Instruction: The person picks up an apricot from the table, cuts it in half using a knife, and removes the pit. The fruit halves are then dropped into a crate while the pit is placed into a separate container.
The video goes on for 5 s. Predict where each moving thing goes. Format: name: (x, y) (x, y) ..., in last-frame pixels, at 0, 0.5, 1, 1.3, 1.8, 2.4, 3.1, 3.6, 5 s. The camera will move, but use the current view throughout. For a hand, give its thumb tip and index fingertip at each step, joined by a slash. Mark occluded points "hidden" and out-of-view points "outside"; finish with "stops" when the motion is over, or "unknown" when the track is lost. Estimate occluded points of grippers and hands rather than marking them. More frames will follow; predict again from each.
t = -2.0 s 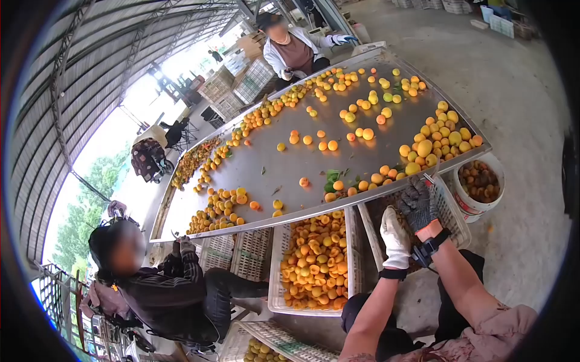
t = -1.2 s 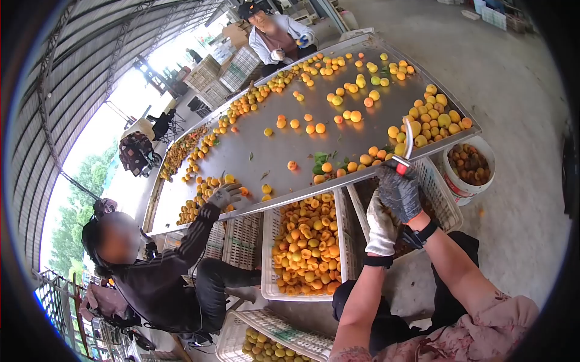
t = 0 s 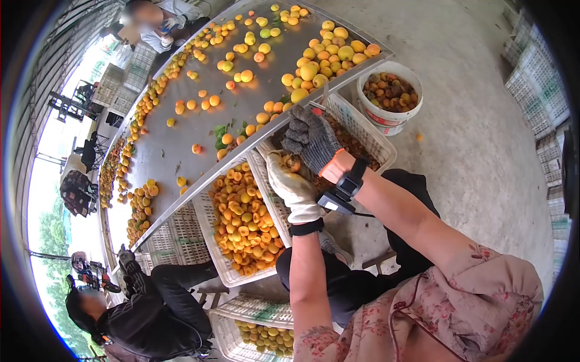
red-handled curved knife: (318, 110) (319, 107) (392, 60) (430, 59) (411, 53) (394, 48) (311, 127) (295, 135) (304, 133)
blemished apricot piece: (291, 163) (290, 161) (314, 158) hidden hidden hidden hidden hidden hidden
small orange apricot: hidden hidden hidden hidden hidden (285, 94) (287, 115) (277, 126) (289, 127)
large yellow apricot: (308, 71) (308, 71) (308, 71) (308, 71) (299, 79) (289, 89) (277, 102) stops
left hand: (272, 157)/(286, 160) (268, 154)/(286, 158) (306, 152)/(313, 148) (360, 90)/(361, 86) (297, 88)/(302, 79) (286, 96)/(280, 91) (272, 118)/(279, 105) (267, 128)/(279, 121) (281, 127)/(289, 121)
right hand: (296, 108)/(298, 117) (297, 107)/(300, 116) (372, 60)/(365, 62) (412, 55)/(409, 57) (397, 55)/(394, 58) (384, 53)/(381, 55) (320, 130)/(315, 130) (302, 141)/(299, 140) (305, 141)/(304, 135)

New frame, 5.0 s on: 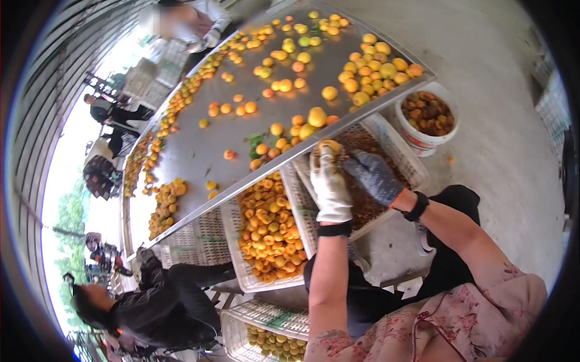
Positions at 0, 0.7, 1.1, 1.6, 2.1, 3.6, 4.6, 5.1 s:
red-handled curved knife: (344, 156) (346, 140) (348, 138) (352, 127) (267, 182) (340, 134) (381, 107) (361, 108)
small orange apricot: (330, 148) (346, 155) (333, 161) (317, 168) hidden (313, 194) hidden hidden
orange apricot half: hidden hidden hidden (349, 142) (269, 205) hidden hidden hidden
large yellow apricot: (316, 117) (316, 117) (316, 117) (316, 117) (316, 117) (316, 117) (317, 113) (341, 117)
left hand: (322, 148)/(330, 143) (349, 153)/(341, 147) (335, 152)/(335, 153) (297, 164)/(322, 160) (288, 191)/(296, 172) (297, 185)/(312, 192) (322, 116)/(309, 110) (344, 127)/(329, 106)
right hand: (345, 165)/(344, 158) (351, 143)/(344, 146) (343, 145)/(339, 148) (351, 128)/(343, 136) (264, 187)/(262, 178) (326, 132)/(329, 150) (374, 104)/(372, 110) (360, 114)/(351, 108)

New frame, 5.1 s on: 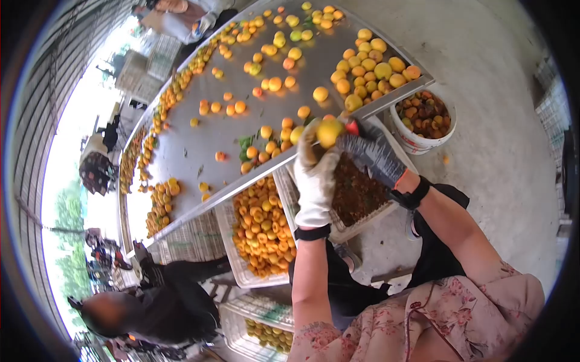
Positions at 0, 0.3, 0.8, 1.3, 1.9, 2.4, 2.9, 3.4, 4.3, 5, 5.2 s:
red-handled curved knife: (350, 125) (342, 135) (308, 175) (298, 188) (298, 184) (301, 182) (310, 176) (312, 177) (332, 155) (317, 167) (332, 158)
large yellow apricot: (329, 132) (319, 152) (270, 174) (263, 181) (273, 180) (283, 174) (290, 170) (293, 172) (317, 171) hidden hidden
left hand: (331, 145)/(315, 122) (314, 154)/(315, 138) (271, 180)/(269, 159) (268, 193)/(260, 166) (271, 186)/(273, 166) (272, 177)/(275, 162) (275, 171)/(288, 159) (280, 173)/(291, 161) (318, 172)/(315, 164) (318, 170)/(328, 163) (313, 168)/(323, 161)
right hand: (348, 132)/(340, 124) (334, 150)/(329, 135) (318, 179)/(312, 170) (306, 194)/(304, 191) (308, 193)/(306, 188) (305, 189)/(307, 190) (314, 182)/(314, 182) (318, 185)/(317, 180) (323, 161)/(323, 163) (315, 173)/(321, 163) (319, 170)/(326, 162)

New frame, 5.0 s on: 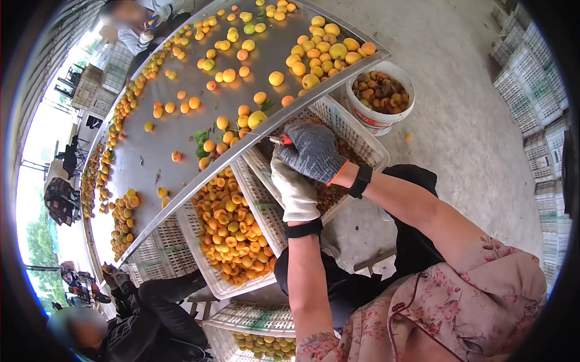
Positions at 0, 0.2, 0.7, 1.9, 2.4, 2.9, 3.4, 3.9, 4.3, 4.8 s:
red-handled curved knife: (281, 140) (296, 128) (286, 150) (292, 168) (285, 152) (286, 159) (292, 171) (308, 123) (295, 125) (282, 132)
large yellow apricot: hidden hidden hidden (271, 162) (266, 151) (266, 150) (251, 152) hidden hidden hidden
left hand: (282, 146)/(292, 138) (276, 146)/(286, 138) (283, 151)/(300, 147) (244, 163)/(259, 154) (254, 152)/(258, 140) (249, 150)/(266, 134) (230, 157)/(254, 144) (296, 142)/(288, 135) (276, 144)/(282, 137) (270, 151)/(282, 141)
right hand: (280, 147)/(284, 137) (283, 142)/(290, 134) (284, 156)/(292, 147) (299, 178)/(301, 167) (290, 165)/(290, 157) (289, 165)/(289, 159) (298, 179)/(303, 170) (297, 129)/(297, 134) (283, 134)/(292, 136) (276, 139)/(280, 137)

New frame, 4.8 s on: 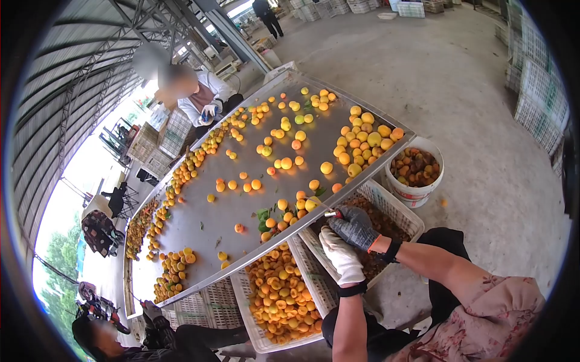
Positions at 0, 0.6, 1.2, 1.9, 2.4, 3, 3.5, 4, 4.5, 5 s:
red-handled curved knife: (333, 214) (335, 216) (348, 193) (312, 224) (272, 227) (345, 193) (369, 182) (365, 189) (363, 182) (361, 184)
large yellow apricot: hidden (333, 237) (307, 246) (307, 256) (302, 267) (332, 246) (349, 231) (351, 237) (352, 241) (363, 241)
yellow apricot half: hidden hidden (356, 209) (344, 227) (308, 224) (285, 305) stops
left hand: (324, 228)/(334, 221) (318, 229)/(338, 231) (285, 243)/(310, 234) (318, 250)/(312, 244) (279, 262)/(295, 255) (303, 243)/(321, 230) (319, 225)/(338, 210) (323, 223)/(341, 212) (332, 222)/(347, 216) (353, 221)/(366, 224)
right hand: (330, 220)/(333, 218) (332, 222)/(330, 214) (351, 196)/(336, 195) (314, 231)/(308, 228) (277, 225)/(270, 225) (334, 196)/(330, 205) (354, 185)/(349, 188) (367, 188)/(346, 190) (361, 201)/(348, 202) (355, 189)/(348, 195)

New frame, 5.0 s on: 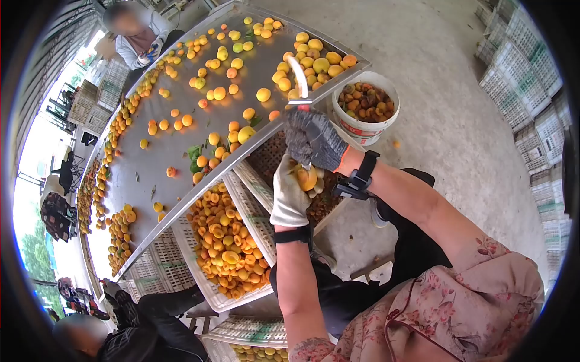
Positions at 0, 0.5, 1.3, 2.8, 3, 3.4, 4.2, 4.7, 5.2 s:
red-handled curved knife: (302, 105) (314, 94) (279, 107) (289, 115) (285, 131) (288, 113) (305, 109) (308, 104) (304, 105)
large yellow apricot: (305, 177) (301, 168) (292, 172) (267, 162) (271, 153) (277, 167) (278, 159) (277, 164) (275, 164)
left hand: (292, 152)/(309, 156) (279, 152)/(296, 153) (275, 159)/(285, 159) (247, 160)/(258, 148) (248, 154)/(258, 137) (262, 153)/(289, 149) (253, 155)/(264, 138) (256, 154)/(270, 150) (247, 158)/(261, 149)
right hand: (293, 111)/(284, 119) (298, 100)/(294, 109) (277, 110)/(268, 111) (276, 124)/(279, 123) (277, 149)/(278, 146) (281, 140)/(277, 135) (279, 116)/(279, 106) (288, 106)/(279, 113) (279, 108)/(281, 115)

